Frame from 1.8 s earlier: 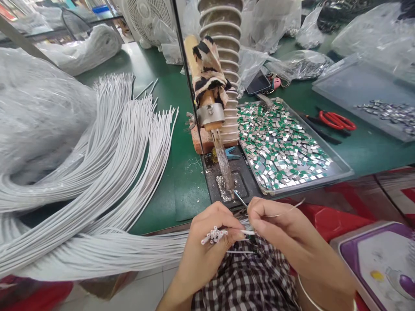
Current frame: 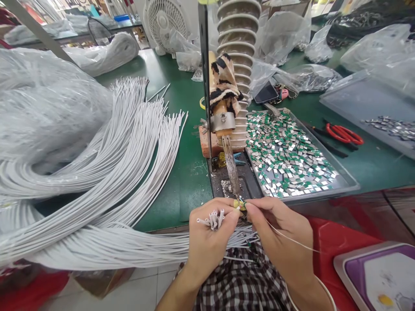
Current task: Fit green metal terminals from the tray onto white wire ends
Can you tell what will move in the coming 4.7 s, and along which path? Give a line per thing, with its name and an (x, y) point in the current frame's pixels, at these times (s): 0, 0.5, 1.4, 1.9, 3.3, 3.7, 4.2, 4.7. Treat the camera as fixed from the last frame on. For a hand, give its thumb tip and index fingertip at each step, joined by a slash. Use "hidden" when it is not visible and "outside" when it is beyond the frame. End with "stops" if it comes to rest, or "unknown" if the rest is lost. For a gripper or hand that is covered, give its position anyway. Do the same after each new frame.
bunch of white wires: (214, 220) (212, 220) (207, 218) (211, 218) (195, 241) (212, 248) (213, 235) (210, 229)
thin solder wire: (290, 239) (298, 224) (296, 233) (292, 222) (321, 241) (290, 254) (289, 229) (293, 172)
left hand: (234, 209)/(241, 221) (233, 209)/(240, 222) (230, 209)/(237, 220) (233, 210)/(237, 222) (221, 228)/(238, 229) (244, 246)/(239, 245) (239, 226)/(241, 245) (235, 221)/(240, 222)
right hand: (249, 206)/(245, 208) (266, 208)/(253, 195) (260, 212)/(250, 211) (259, 209)/(250, 195) (291, 230)/(268, 228) (241, 238)/(237, 242) (251, 226)/(249, 242) (270, 172)/(269, 178)

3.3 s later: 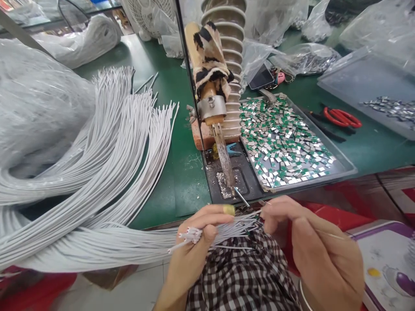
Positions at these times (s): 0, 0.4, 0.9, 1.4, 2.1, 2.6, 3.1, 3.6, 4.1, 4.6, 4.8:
bunch of white wires: (191, 236) (209, 242) (209, 229) (206, 222) (215, 217) (211, 215) (201, 211) (209, 218) (201, 208) (195, 203) (199, 206)
thin solder wire: (321, 230) (288, 244) (287, 219) (291, 159) (292, 243) (311, 215) (286, 216) (288, 206) (283, 216) (278, 216) (280, 217)
green metal terminal: hidden hidden hidden hidden (243, 204) (243, 201) (237, 194) (243, 205) (232, 192) (228, 192) (230, 195)
left hand: (217, 222)/(235, 221) (241, 238)/(236, 237) (235, 218)/(238, 236) (232, 213)/(237, 214) (232, 207)/(242, 220) (226, 206)/(236, 217) (222, 197)/(232, 210) (231, 207)/(237, 215) (227, 202)/(230, 215) (227, 203)/(223, 212) (227, 204)/(227, 215)
right hand: (289, 219)/(265, 219) (238, 230)/(233, 235) (248, 218)/(246, 234) (267, 161)/(266, 167) (253, 201)/(245, 202) (267, 201)/(255, 195) (249, 200)/(241, 195) (252, 198)/(246, 207) (252, 206)/(244, 202) (248, 206)/(240, 206) (250, 208)/(242, 208)

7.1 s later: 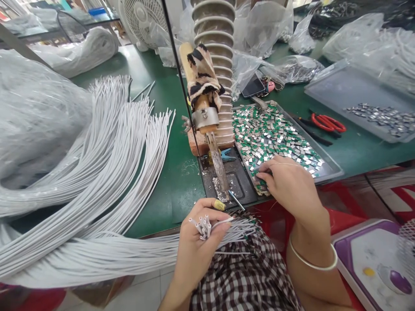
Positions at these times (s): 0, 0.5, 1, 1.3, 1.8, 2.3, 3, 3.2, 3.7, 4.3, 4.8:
bunch of white wires: (204, 226) (203, 214) (199, 217) (197, 214) (194, 217) (198, 212) (194, 210) (199, 215) (223, 240) (207, 232) (201, 225)
thin solder wire: (285, 163) (284, 181) (282, 213) (275, 218) (272, 220) (277, 213) (280, 228) (285, 223) (281, 235) (282, 221) (277, 160)
green metal terminal: hidden (234, 197) (235, 204) (233, 199) (232, 204) (230, 198) (225, 198) (230, 202) hidden hidden hidden
left hand: (224, 221)/(228, 222) (221, 207)/(228, 217) (219, 207)/(227, 217) (219, 204)/(227, 215) (219, 208)/(225, 219) (222, 208)/(226, 219) (223, 209)/(221, 220) (226, 213)/(226, 224) (243, 237)/(243, 255) (235, 225)/(234, 238) (230, 220)/(234, 220)
right hand: (260, 173)/(260, 174) (240, 200)/(236, 198) (249, 203)/(236, 195) (244, 205)/(236, 203) (247, 215)/(239, 213) (247, 206)/(236, 197) (243, 213)/(234, 210) (249, 208)/(236, 201) (236, 229)/(233, 228) (242, 225)/(240, 241) (255, 164)/(254, 172)

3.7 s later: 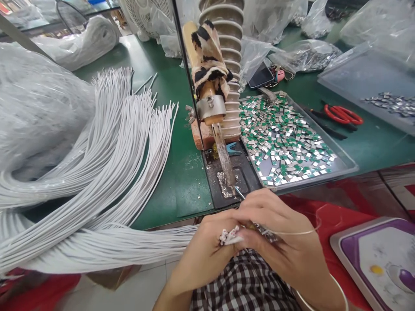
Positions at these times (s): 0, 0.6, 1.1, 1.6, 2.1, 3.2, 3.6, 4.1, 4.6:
bunch of white wires: (228, 236) (212, 226) (206, 220) (204, 213) (201, 214) (208, 211) (196, 204) (196, 209) (191, 221)
thin solder wire: (292, 233) (293, 218) (286, 155) (293, 212) (300, 217) (287, 210) (284, 219) (284, 220) (299, 214)
green metal terminal: hidden hidden hidden (238, 194) (242, 199) (237, 197) (228, 189) (229, 195) hidden
left hand: (249, 233)/(249, 251) (241, 220)/(240, 234) (236, 216)/(240, 215) (227, 203)/(236, 213) (225, 204)/(235, 217) (231, 206)/(237, 220) (226, 201)/(230, 212) (226, 204)/(229, 217) (219, 208)/(234, 221)
right hand: (242, 225)/(240, 224) (249, 221)/(246, 237) (261, 159)/(261, 167) (244, 198)/(243, 199) (262, 199)/(252, 188) (249, 198)/(237, 198) (248, 198)/(241, 197) (249, 206)/(244, 207) (260, 206)/(253, 207)

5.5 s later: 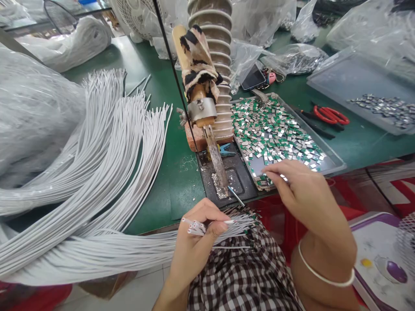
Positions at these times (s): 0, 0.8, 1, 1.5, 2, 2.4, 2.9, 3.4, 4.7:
bunch of white wires: (195, 227) (199, 217) (198, 216) (197, 219) (196, 218) (193, 218) (194, 222) (197, 214) (190, 208)
thin solder wire: (305, 175) (304, 223) (296, 237) (281, 243) (299, 206) (287, 232) (288, 222) (274, 213) (279, 229)
green metal terminal: hidden (237, 195) (234, 199) (237, 203) (236, 200) (231, 196) (233, 203) (228, 196) (223, 191)
left hand: (228, 220)/(232, 225) (223, 206)/(231, 216) (223, 203)/(230, 215) (222, 205)/(229, 216) (219, 203)/(227, 214) (219, 199)/(227, 209) (218, 205)/(226, 216) (224, 206)/(226, 218) (220, 200)/(220, 215)
right hand: (268, 173)/(262, 176) (242, 199)/(237, 197) (235, 204)/(233, 203) (242, 210)/(253, 190) (261, 197)/(250, 192) (244, 202)/(234, 197) (254, 207)/(243, 208) (248, 205)/(234, 194) (242, 203)/(231, 199)

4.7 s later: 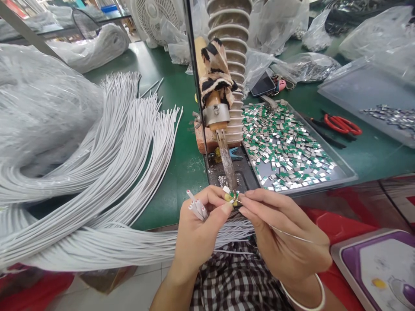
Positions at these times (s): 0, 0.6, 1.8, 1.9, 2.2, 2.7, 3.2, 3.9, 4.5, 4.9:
bunch of white wires: (198, 208) (212, 223) (201, 232) (202, 231) (205, 232) (195, 244) (196, 245) (205, 239) (204, 226) (202, 218)
thin solder wire: (289, 234) (292, 218) (284, 224) (288, 225) (276, 209) (276, 196) (277, 205) (293, 167) (300, 176) (308, 185)
green metal terminal: (231, 194) (242, 207) hidden hidden hidden hidden hidden hidden hidden hidden
small dark metal scraper: hidden hidden hidden hidden hidden (241, 202) (244, 210) hidden hidden hidden
left hand: (228, 202)/(227, 216) (236, 214)/(238, 227) (226, 222)/(229, 237) (226, 221)/(228, 235) (234, 226)/(233, 233) (229, 235)/(232, 243) (230, 235)/(234, 242) (238, 232)/(243, 236) (235, 223)/(237, 224) (226, 209)/(231, 220)
right hand: (250, 207)/(241, 202) (253, 203)/(246, 199) (238, 224)/(234, 234) (238, 224)/(231, 232) (246, 212)/(245, 230) (241, 198)/(241, 218) (244, 202)/(240, 217) (269, 172)/(270, 178) (268, 166)/(262, 169) (267, 179)/(267, 183)

